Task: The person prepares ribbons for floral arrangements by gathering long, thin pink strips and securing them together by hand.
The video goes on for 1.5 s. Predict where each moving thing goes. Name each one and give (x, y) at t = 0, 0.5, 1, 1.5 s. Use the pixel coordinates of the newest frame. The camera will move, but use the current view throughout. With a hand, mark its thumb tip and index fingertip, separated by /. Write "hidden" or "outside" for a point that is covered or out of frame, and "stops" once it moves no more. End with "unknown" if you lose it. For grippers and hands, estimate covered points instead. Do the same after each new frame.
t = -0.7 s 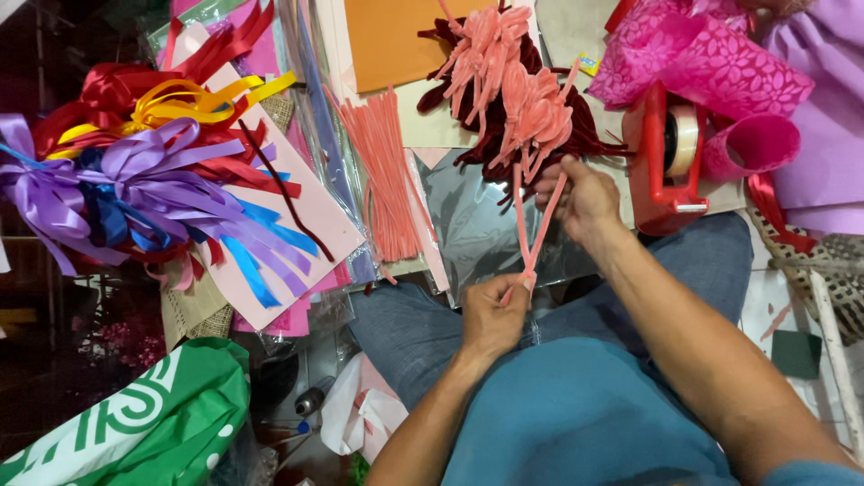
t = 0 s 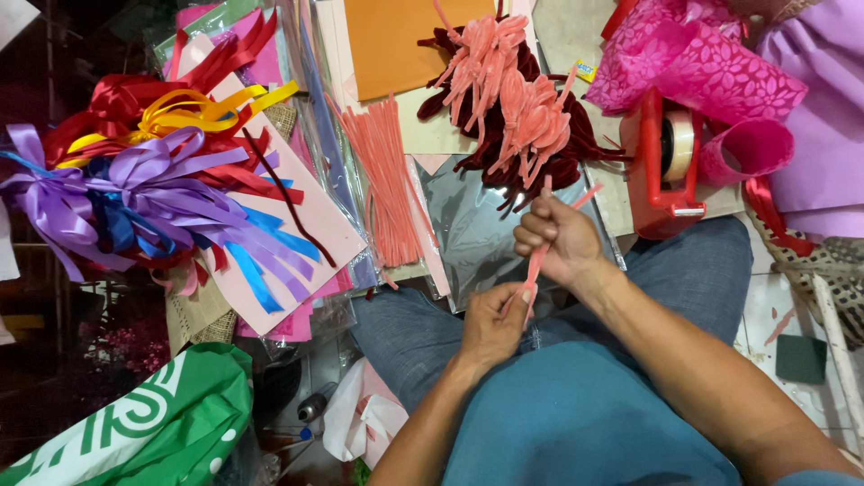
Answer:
small bunch of coral pink pipe cleaners: (532, 278) (535, 277) (537, 272) (503, 254)
left hand: (528, 292)/(537, 301) (531, 292)/(542, 297) (534, 280)/(544, 285) (503, 256)/(517, 259)
right hand: (545, 190)/(547, 214) (576, 156)/(577, 206) (540, 157)/(556, 204) (536, 218)/(516, 227)

